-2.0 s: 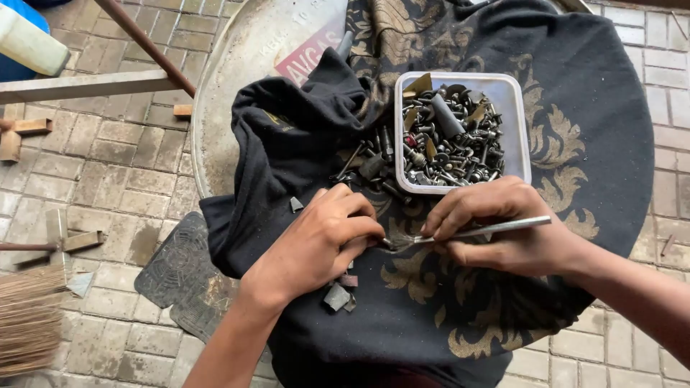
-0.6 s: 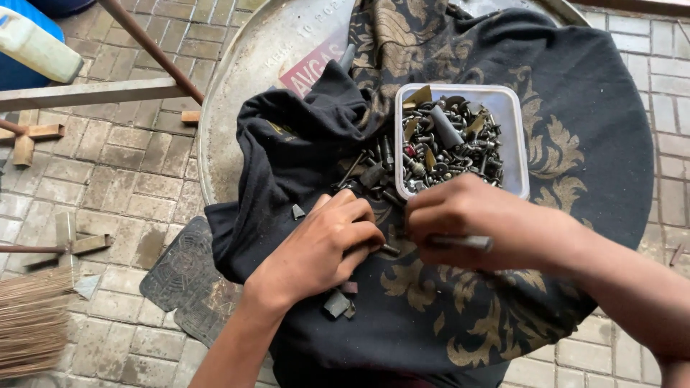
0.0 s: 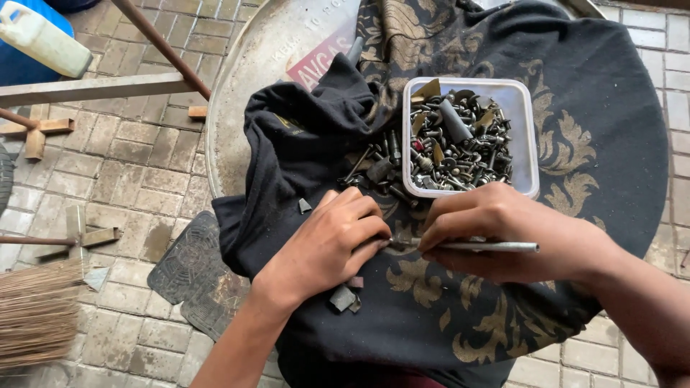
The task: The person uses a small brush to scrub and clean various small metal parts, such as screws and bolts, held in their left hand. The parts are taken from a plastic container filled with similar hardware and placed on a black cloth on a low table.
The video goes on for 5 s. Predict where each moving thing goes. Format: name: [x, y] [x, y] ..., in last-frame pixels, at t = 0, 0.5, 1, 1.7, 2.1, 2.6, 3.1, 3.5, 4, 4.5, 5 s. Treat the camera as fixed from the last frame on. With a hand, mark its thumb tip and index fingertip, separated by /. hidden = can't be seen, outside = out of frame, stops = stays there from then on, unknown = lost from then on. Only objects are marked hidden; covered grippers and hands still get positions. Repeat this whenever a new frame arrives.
small metal-handled brush: [466, 247] [475, 254] [475, 255] [466, 259] [465, 256] [465, 257] [465, 259] [464, 250] [461, 240] [473, 242] [468, 230]
small dark bolt: [388, 241] [391, 239] [396, 236] [395, 234] [390, 230] [390, 225] [391, 223] [393, 223] [396, 228] [395, 235] [396, 251]
left hand: [388, 242]/[383, 236] [389, 239]/[380, 237] [387, 232]/[378, 235] [385, 230]/[374, 234] [383, 226]/[373, 232] [384, 223]/[373, 228] [384, 221]/[375, 224] [386, 219]/[376, 224] [386, 219]/[376, 222] [390, 240]/[377, 235] [387, 249]/[381, 245]
right hand: [433, 259]/[423, 256] [433, 254]/[436, 255] [435, 260]/[447, 257] [428, 267]/[450, 258] [422, 264]/[441, 252] [424, 264]/[443, 251] [425, 263]/[451, 256] [429, 244]/[440, 246] [436, 247]/[443, 243] [436, 252]/[444, 248] [429, 255]/[434, 258]

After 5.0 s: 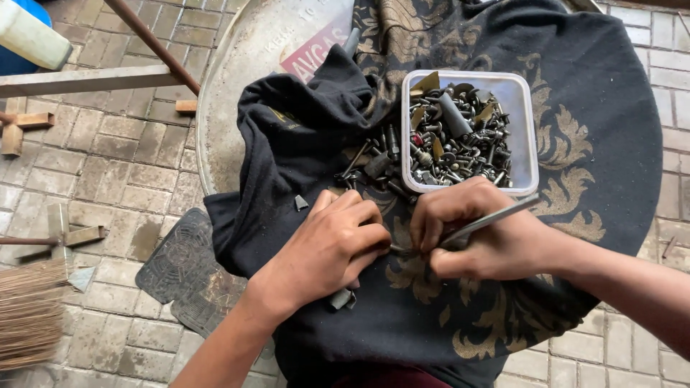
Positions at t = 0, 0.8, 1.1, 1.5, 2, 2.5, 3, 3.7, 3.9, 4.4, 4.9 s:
small metal-handled brush: [470, 228] [486, 231] [471, 253] [470, 267] [471, 255] [471, 260] [471, 265] [465, 261] [464, 266] [465, 263] [452, 288]
small dark bolt: [395, 249] [396, 238] [388, 243] [388, 239] [387, 241] [387, 244] [388, 247] [381, 241] stops
right hand: [430, 254]/[436, 257] [423, 234]/[447, 225] [434, 266]/[427, 252] [442, 263]/[440, 275] [442, 253]/[453, 264] [445, 254]/[447, 265] [441, 265]/[448, 279] [439, 256]/[447, 261] [439, 260]/[444, 267] [437, 256]/[443, 252] [417, 279]/[436, 279]

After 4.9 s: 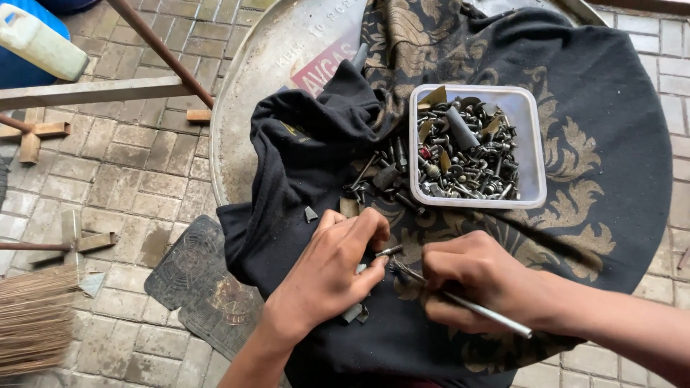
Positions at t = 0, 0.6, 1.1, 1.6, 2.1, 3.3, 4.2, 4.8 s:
small metal-handled brush: [459, 301] [462, 290] [462, 291] [470, 288] [460, 302] [461, 304] stops
right hand: [424, 292]/[444, 292] [427, 281]/[452, 283] [428, 277]/[452, 281] [437, 271]/[450, 281] [422, 288]/[452, 289] [447, 289]/[458, 296] [429, 284]/[454, 293] [432, 295]/[461, 296]

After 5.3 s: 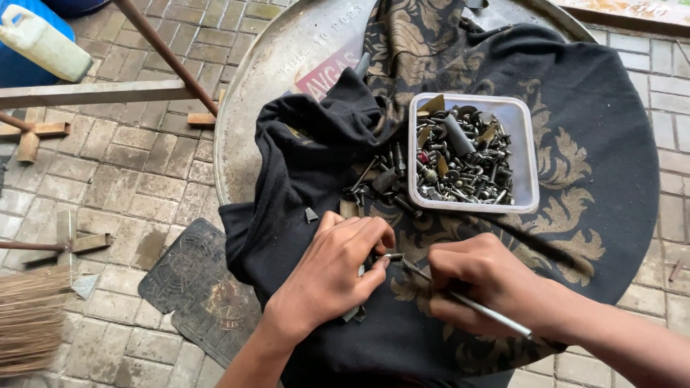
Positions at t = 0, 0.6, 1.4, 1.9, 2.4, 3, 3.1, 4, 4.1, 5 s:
small metal-handled brush: [466, 302] [470, 299] [463, 305] [462, 295] [459, 295] [466, 251] [470, 250] [440, 226] [442, 225] [455, 237]
left hand: [382, 258]/[386, 249] [380, 260]/[385, 249] [382, 262]/[387, 251] [382, 263]/[386, 249] [381, 260]/[384, 246] [382, 258]/[380, 258] [375, 257]/[380, 259] [384, 259]/[376, 262] [380, 260]/[377, 263] [385, 259]/[384, 259]
right hand: [430, 292]/[460, 291] [429, 291]/[456, 293] [425, 299]/[452, 299] [426, 281]/[450, 290] [428, 287]/[447, 291] [425, 259]/[461, 259] [428, 255]/[457, 259] [429, 251]/[443, 238] [427, 249]/[446, 235] [411, 248]/[450, 241]

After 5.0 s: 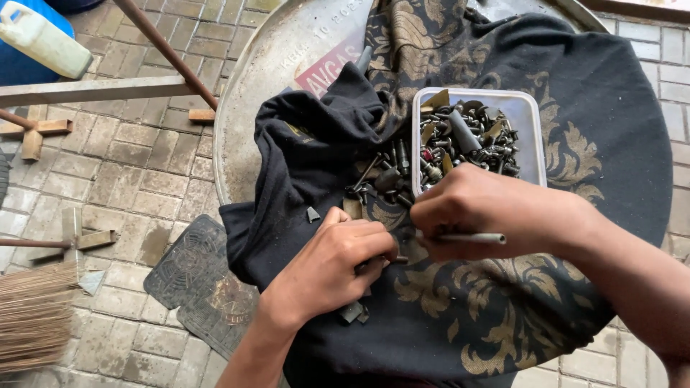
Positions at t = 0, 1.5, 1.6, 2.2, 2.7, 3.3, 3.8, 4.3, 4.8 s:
small metal-handled brush: [459, 237] [464, 300] [465, 302] [466, 285] [454, 261] [447, 254] [454, 258] [462, 270] [485, 244]
left hand: [387, 259]/[386, 258] [384, 269]/[378, 269] [382, 269]/[377, 271] [382, 272]/[376, 272] [385, 275]/[378, 274] [384, 274]/[378, 272] [384, 274]/[378, 272] [382, 272]/[378, 272] [386, 267]/[378, 266]
right hand: [413, 249]/[454, 242] [425, 275]/[461, 289] [432, 282]/[468, 290] [427, 281]/[466, 274] [427, 265]/[452, 258] [419, 260]/[441, 253] [429, 264]/[453, 256] [434, 278]/[463, 264] [441, 263]/[446, 254]

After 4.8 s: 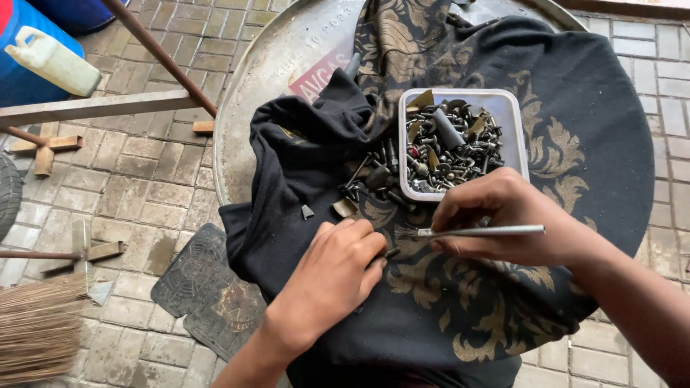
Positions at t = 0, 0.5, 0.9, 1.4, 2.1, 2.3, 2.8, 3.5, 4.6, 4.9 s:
small metal-handled brush: [472, 232] [464, 246] [460, 266] [453, 257] [464, 272] [465, 273] [459, 269] [456, 268] [460, 259] [460, 265]
left hand: [383, 260]/[375, 260] [380, 249]/[375, 247] stops
right hand: [431, 250]/[436, 243] [429, 250]/[431, 252] [422, 263]/[430, 263] [415, 254]/[425, 252] [419, 275]/[431, 271] [420, 275]/[435, 273] [416, 264]/[428, 263] [414, 266]/[423, 260] [420, 249]/[428, 249] [414, 256]/[428, 252]

